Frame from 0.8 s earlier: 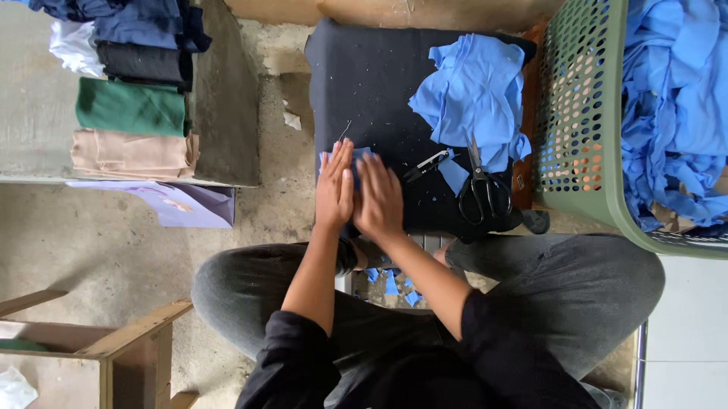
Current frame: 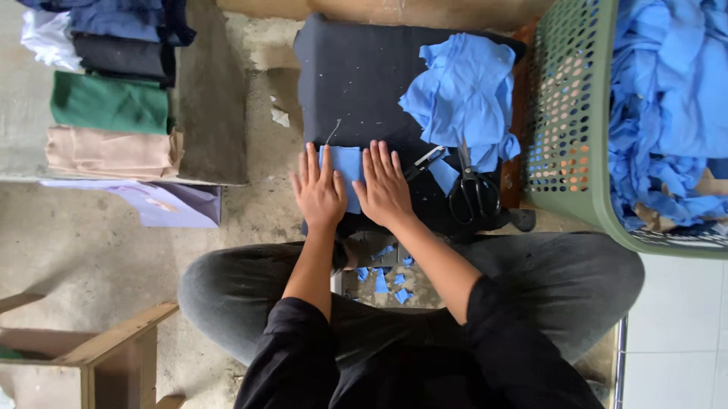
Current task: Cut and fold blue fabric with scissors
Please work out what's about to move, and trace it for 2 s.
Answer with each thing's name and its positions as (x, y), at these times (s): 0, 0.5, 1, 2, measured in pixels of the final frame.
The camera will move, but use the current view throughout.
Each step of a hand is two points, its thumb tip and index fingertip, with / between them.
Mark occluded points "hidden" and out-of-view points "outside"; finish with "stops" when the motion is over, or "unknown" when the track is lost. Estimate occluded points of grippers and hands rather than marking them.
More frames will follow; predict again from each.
large black-handled scissors: (471, 187) (471, 187) (471, 187) (515, 220)
small blue fabric scrap: (442, 175) (440, 169) (418, 278) (418, 278)
left hand: (337, 173)/(326, 146) (370, 176)/(363, 147) (374, 177)/(364, 145) (383, 176)/(366, 142)
right hand: (353, 182)/(365, 149) (436, 186)/(442, 188) (441, 211)/(440, 211) (511, 241)/(504, 188)

